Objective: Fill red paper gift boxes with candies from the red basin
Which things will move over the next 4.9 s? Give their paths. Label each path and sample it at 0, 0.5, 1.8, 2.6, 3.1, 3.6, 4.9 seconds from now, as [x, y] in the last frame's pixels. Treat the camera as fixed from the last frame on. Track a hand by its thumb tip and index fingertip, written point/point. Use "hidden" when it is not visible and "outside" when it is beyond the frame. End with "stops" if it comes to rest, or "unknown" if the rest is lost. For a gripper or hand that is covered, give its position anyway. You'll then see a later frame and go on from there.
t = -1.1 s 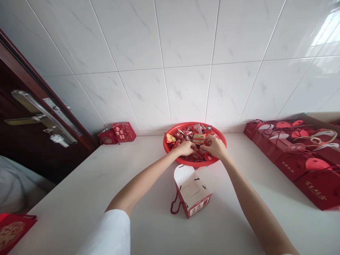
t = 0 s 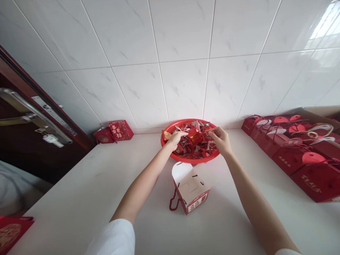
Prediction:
dark red snack packet with white emblem: hidden hidden hidden hidden [213, 132] [203, 134] [206, 136]
red snack packet with white edges: hidden hidden hidden hidden [188, 128] [191, 134] [188, 137]
left hand: [189, 132]/[189, 134] [189, 134]/[189, 136] [198, 157]/[198, 160] [183, 139]/[186, 130] [191, 131]/[189, 128] [200, 130]/[198, 135] [191, 139]/[190, 141]
right hand: [207, 131]/[210, 134] [207, 131]/[206, 131] [208, 133]/[209, 132] [209, 133]/[209, 131] [209, 130]/[208, 129] [204, 130]/[203, 129] [205, 131]/[203, 133]

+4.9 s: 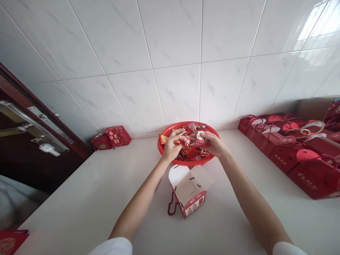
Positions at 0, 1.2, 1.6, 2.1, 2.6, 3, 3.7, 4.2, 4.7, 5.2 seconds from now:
dark red snack packet with white emblem: [201, 138] [196, 140] [196, 142] [197, 139] [197, 138] [200, 136] [195, 140] [191, 172] [191, 174] [187, 197]
red snack packet with white edges: [184, 140] [182, 145] [181, 145] [180, 143] [178, 142] [184, 138] [181, 136] [171, 131] [175, 136] [184, 145]
left hand: [186, 142]/[186, 144] [190, 144]/[188, 138] [189, 147]/[188, 142] [186, 141]/[184, 139] [178, 136]/[179, 145] [186, 140]/[186, 139] [182, 139]/[176, 127] [167, 134]/[166, 130] [171, 139]/[172, 134] [178, 147]/[180, 136]
right hand: [199, 134]/[198, 135] [195, 138]/[194, 138] [195, 141]/[191, 138] [196, 137]/[195, 134] [196, 135]/[196, 135] [197, 132]/[201, 135] [192, 139]/[195, 140] [185, 171]/[190, 171] [186, 175]/[187, 177] [190, 153]/[188, 145]

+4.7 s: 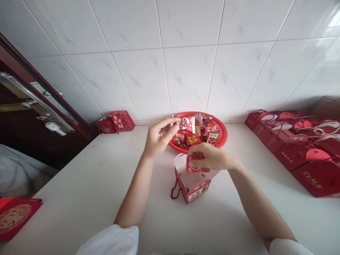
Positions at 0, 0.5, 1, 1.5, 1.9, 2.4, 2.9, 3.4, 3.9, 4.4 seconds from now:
dark red snack packet with white emblem: [197, 163] [191, 184] stops
red snack packet with white edges: [184, 124] [193, 133] [218, 121] [220, 119] [217, 120] [216, 122] [212, 130] [212, 130] [204, 157] [207, 158]
small red and gold wrapped candy: hidden hidden hidden hidden [197, 137] [192, 133] [189, 135] [192, 135] [185, 145] [188, 175]
left hand: [180, 126]/[181, 121] [187, 135]/[189, 124] [195, 136]/[197, 135] [196, 147]/[197, 143] [198, 145]/[198, 145] [196, 138]/[193, 134] [195, 133]/[190, 127] [194, 133]/[191, 124] [186, 144]/[189, 138] [187, 160]/[196, 158]
right hand: [192, 164]/[193, 166] [199, 142]/[196, 134] [223, 119]/[222, 119] [224, 118]/[225, 117] [222, 119]/[222, 117] [220, 119]/[217, 118] [216, 126]/[214, 130] [217, 126]/[213, 129] [201, 157]/[198, 156] [205, 158]/[204, 159]

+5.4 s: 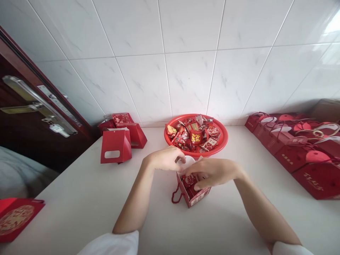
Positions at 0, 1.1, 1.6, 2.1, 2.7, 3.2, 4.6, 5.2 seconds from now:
red paper gift box with cord handle: [193, 186] [193, 184] [193, 181] [194, 183] [194, 184] [194, 183] [189, 182] [213, 173]
right hand: [195, 190]/[187, 185] [205, 196]/[197, 168] [204, 192]/[196, 177] [201, 192]/[194, 182] [198, 181]/[200, 176] [202, 170]/[201, 176] [192, 166]/[197, 168] [212, 153]/[218, 161]

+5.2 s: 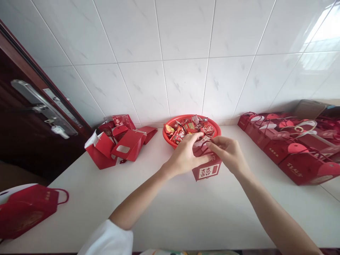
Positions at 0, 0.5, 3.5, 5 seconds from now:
red paper gift box with cord handle: hidden hidden [107, 204] [183, 175]
left hand: [212, 158]/[206, 135] [214, 160]/[203, 135] [208, 182]/[212, 183] [178, 150]/[183, 159]
right hand: [205, 143]/[210, 150] [211, 145]/[216, 148] [326, 124]/[328, 124] [195, 172]/[189, 154]

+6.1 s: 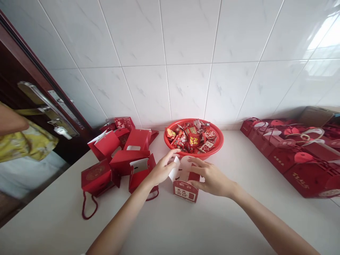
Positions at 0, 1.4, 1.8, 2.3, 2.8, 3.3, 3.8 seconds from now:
red paper gift box with cord handle: [186, 183] [194, 176] stops
yellow and red wrapped candy: hidden [188, 141] [195, 134] [202, 127] [210, 130] [207, 133] [198, 137]
small dark red wrapped candy: hidden hidden hidden hidden [183, 139] [181, 129] [192, 134]
left hand: [176, 164]/[181, 151] [186, 142]/[187, 138] [196, 136]/[195, 132] [177, 137]/[180, 135] [184, 141]/[183, 143] [181, 126]/[185, 131] [196, 131]/[193, 139]
right hand: [187, 183]/[184, 175] [203, 130]/[205, 133] [201, 130]/[201, 134] [206, 125]/[205, 127] [213, 122]/[210, 124] [207, 128]/[206, 127] [196, 132]/[197, 132]

